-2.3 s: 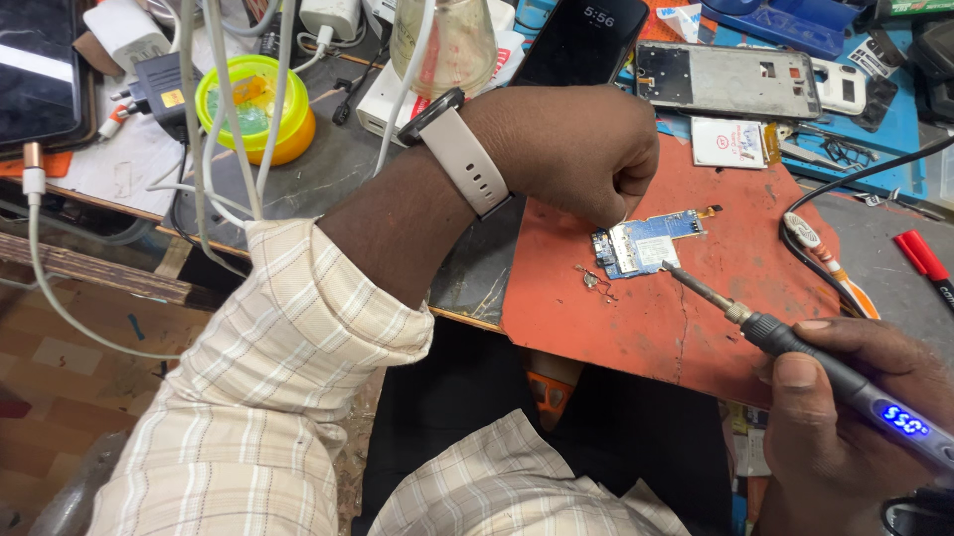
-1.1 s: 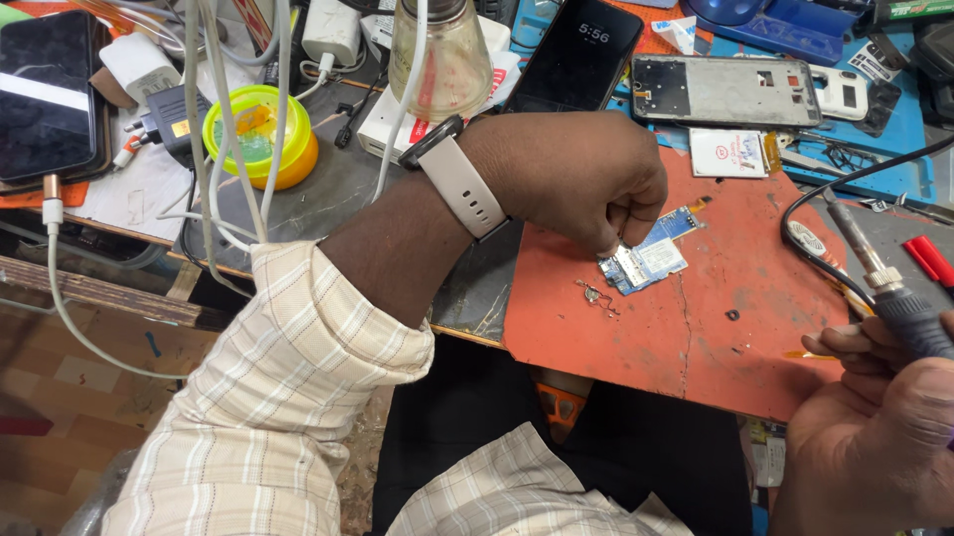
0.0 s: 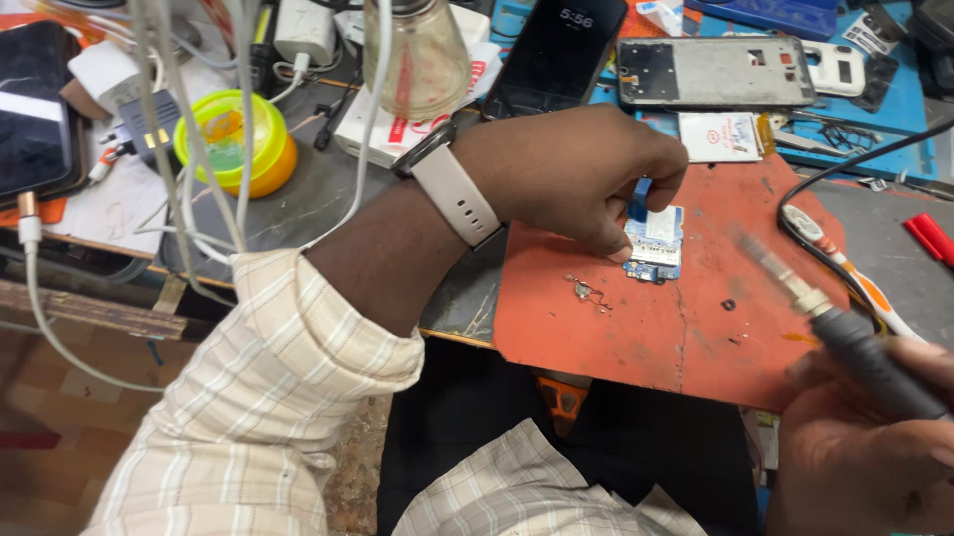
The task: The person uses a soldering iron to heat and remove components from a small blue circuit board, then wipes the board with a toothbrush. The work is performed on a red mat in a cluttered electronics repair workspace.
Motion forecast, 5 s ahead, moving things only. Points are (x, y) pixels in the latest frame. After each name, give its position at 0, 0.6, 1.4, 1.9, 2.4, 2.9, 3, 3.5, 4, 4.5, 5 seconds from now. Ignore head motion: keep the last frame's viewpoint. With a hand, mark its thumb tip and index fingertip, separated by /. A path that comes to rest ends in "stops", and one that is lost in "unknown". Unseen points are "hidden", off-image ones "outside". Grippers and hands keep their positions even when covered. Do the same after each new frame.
grey digital soldering iron: (868, 362) (897, 337) (827, 331) (825, 334) (811, 345) (809, 342) (817, 343) stops
right hand: (876, 354)/(883, 350) (882, 346)/(886, 344) (804, 316)/(820, 319) (799, 322)/(816, 322) (781, 324)/(801, 323) (779, 318)/(799, 319) (783, 313)/(802, 318) (782, 315)/(800, 319) (780, 317)/(797, 313) (781, 321)/(801, 327) (781, 316)/(798, 316)

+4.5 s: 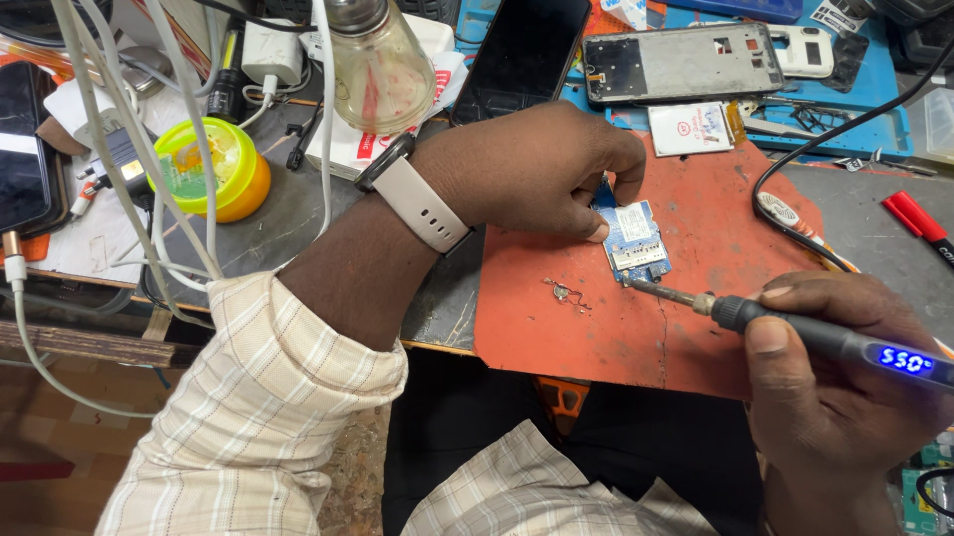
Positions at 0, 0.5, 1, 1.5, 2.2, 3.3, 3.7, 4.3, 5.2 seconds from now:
grey digital soldering iron: (794, 329) (795, 329) (793, 336) (792, 336) (809, 340) (791, 341) (795, 339) (802, 326) (824, 311)
right hand: (758, 309)/(779, 314) (757, 305)/(775, 303) (765, 316)/(779, 313) (760, 318)/(778, 310) (776, 323)/(797, 325) (760, 318)/(782, 315) (759, 317)/(783, 313) (772, 315)/(791, 309) (807, 290)/(806, 297)

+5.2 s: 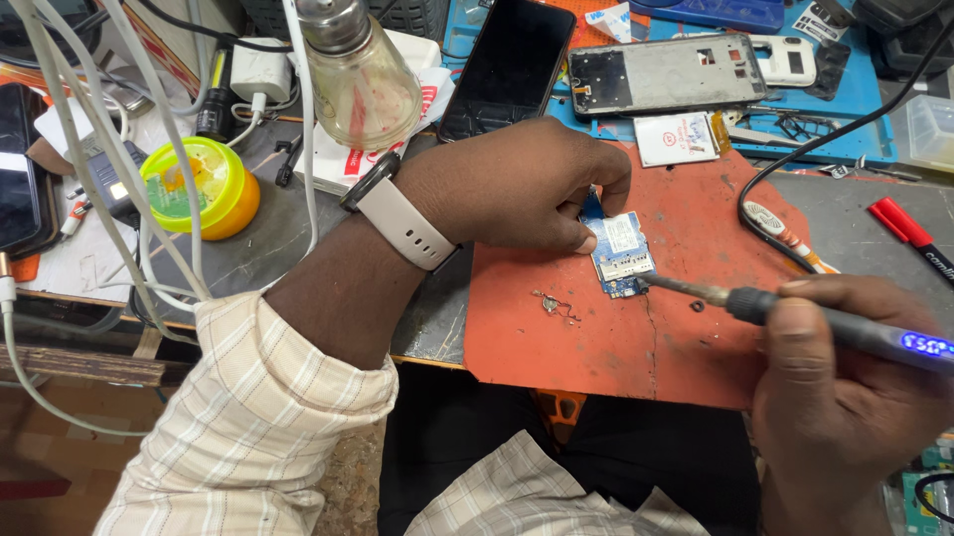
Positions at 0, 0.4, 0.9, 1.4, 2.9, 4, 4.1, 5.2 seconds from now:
grey digital soldering iron: (811, 319) (841, 347) (847, 323) (835, 312) (823, 315) (822, 311) (822, 309) (813, 332)
right hand: (793, 298)/(794, 305) (825, 329)/(832, 334) (825, 326)/(856, 328) (815, 303)/(834, 307) (800, 300)/(832, 306) (802, 298)/(838, 295) (805, 300)/(838, 297) (787, 317)/(831, 315)

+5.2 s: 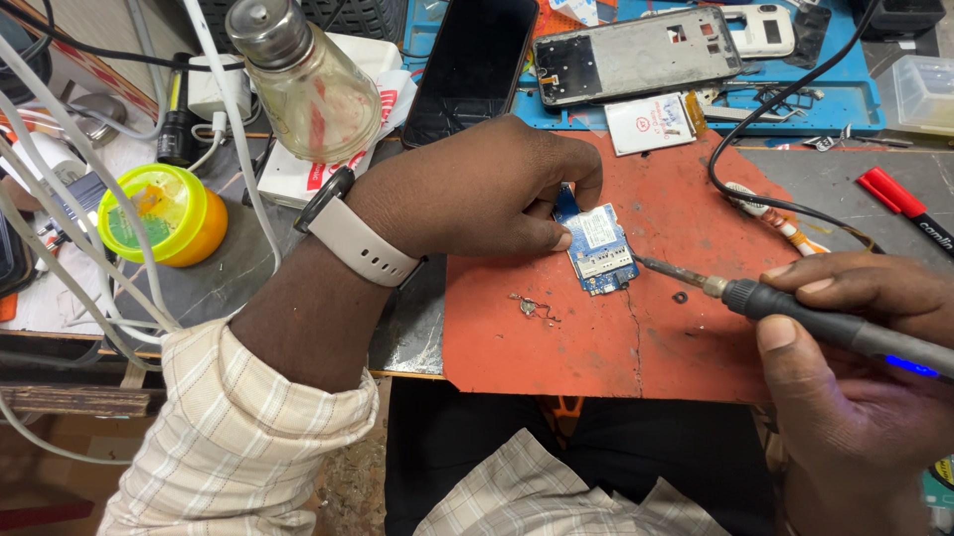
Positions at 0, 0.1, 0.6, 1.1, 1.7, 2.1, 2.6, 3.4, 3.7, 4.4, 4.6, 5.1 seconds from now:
grey digital soldering iron: (805, 319) (803, 318) (798, 311) (797, 315) (811, 301) (799, 283) (787, 317) (794, 311) (803, 298) (812, 321) stops
right hand: (777, 305)/(824, 300) (777, 302)/(822, 303) (771, 307)/(810, 301) (769, 302)/(816, 300) (782, 292)/(829, 293) (771, 287)/(821, 284) (754, 305)/(797, 298) (767, 312)/(818, 308) (781, 302)/(823, 297) (808, 309)/(818, 318) (803, 311)/(818, 314) (810, 318)/(828, 325)

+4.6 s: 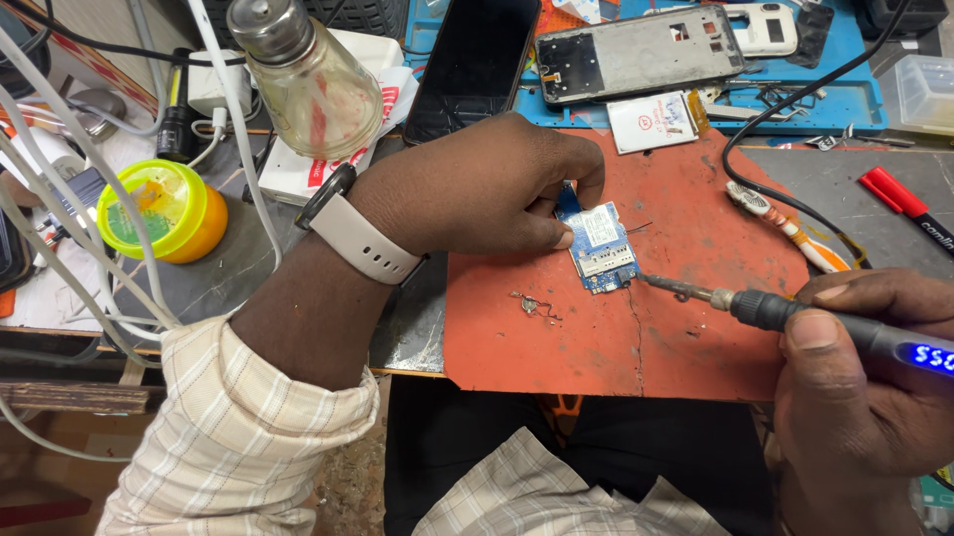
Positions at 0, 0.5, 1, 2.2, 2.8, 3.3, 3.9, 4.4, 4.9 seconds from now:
small blue circuit board: (598, 235) (598, 234) (599, 234) (596, 235) (596, 234) (595, 230) (597, 234) (594, 236) (596, 271)
grey digital soldering iron: (815, 323) (820, 325) (814, 325) (811, 323) (816, 322) (839, 309) (875, 315) (870, 284) (729, 299)
left hand: (565, 246)/(581, 204) (561, 244)/(579, 205) (565, 243)/(581, 203) (559, 244)/(577, 202) (559, 244)/(575, 203) (557, 239)/(577, 197) (555, 239)/(576, 201) (553, 244)/(573, 200) (558, 273)/(581, 234)
right hand: (808, 310)/(822, 313) (814, 317)/(833, 324) (811, 312)/(826, 320) (800, 313)/(817, 311) (809, 318)/(827, 322) (842, 326)/(852, 314) (871, 330)/(883, 299) (772, 288)/(835, 259) (695, 323)/(692, 278)

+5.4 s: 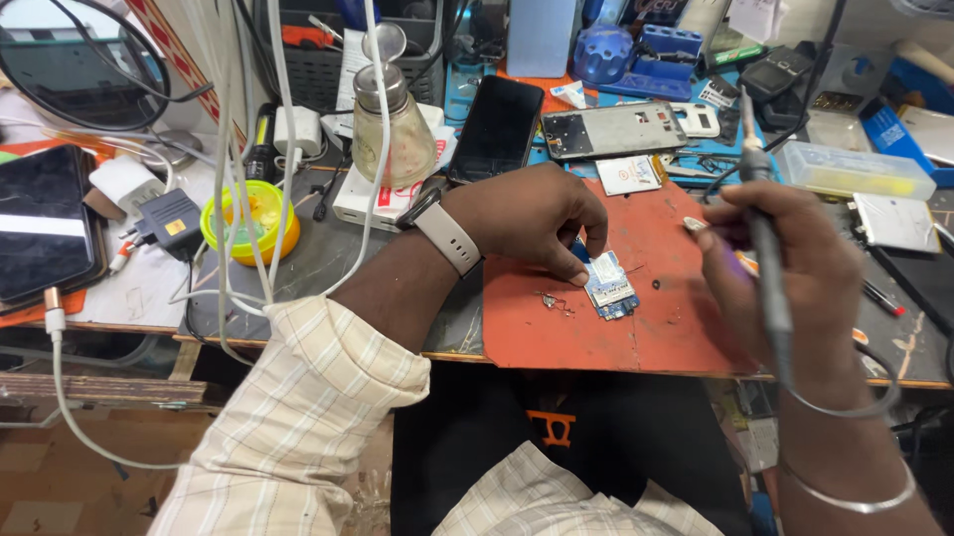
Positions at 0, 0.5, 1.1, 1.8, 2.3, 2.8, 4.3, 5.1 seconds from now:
grey digital soldering iron: (762, 231) (794, 268) (776, 269) (775, 255) (772, 259) (775, 259) (773, 264) (766, 262)
left hand: (576, 288)/(588, 252) (603, 211)/(581, 199) (565, 223)/(568, 211) (562, 236)/(553, 224) (545, 221)/(552, 224) (544, 233)/(547, 227) (537, 236)/(545, 228) (538, 239)/(546, 228)
right hand: (708, 237)/(730, 199) (760, 246)/(793, 241) (745, 266)/(773, 255) (762, 249)/(775, 243) (756, 252)/(769, 242) (760, 254)/(772, 246) (764, 258)/(777, 252) (753, 257)/(770, 248)

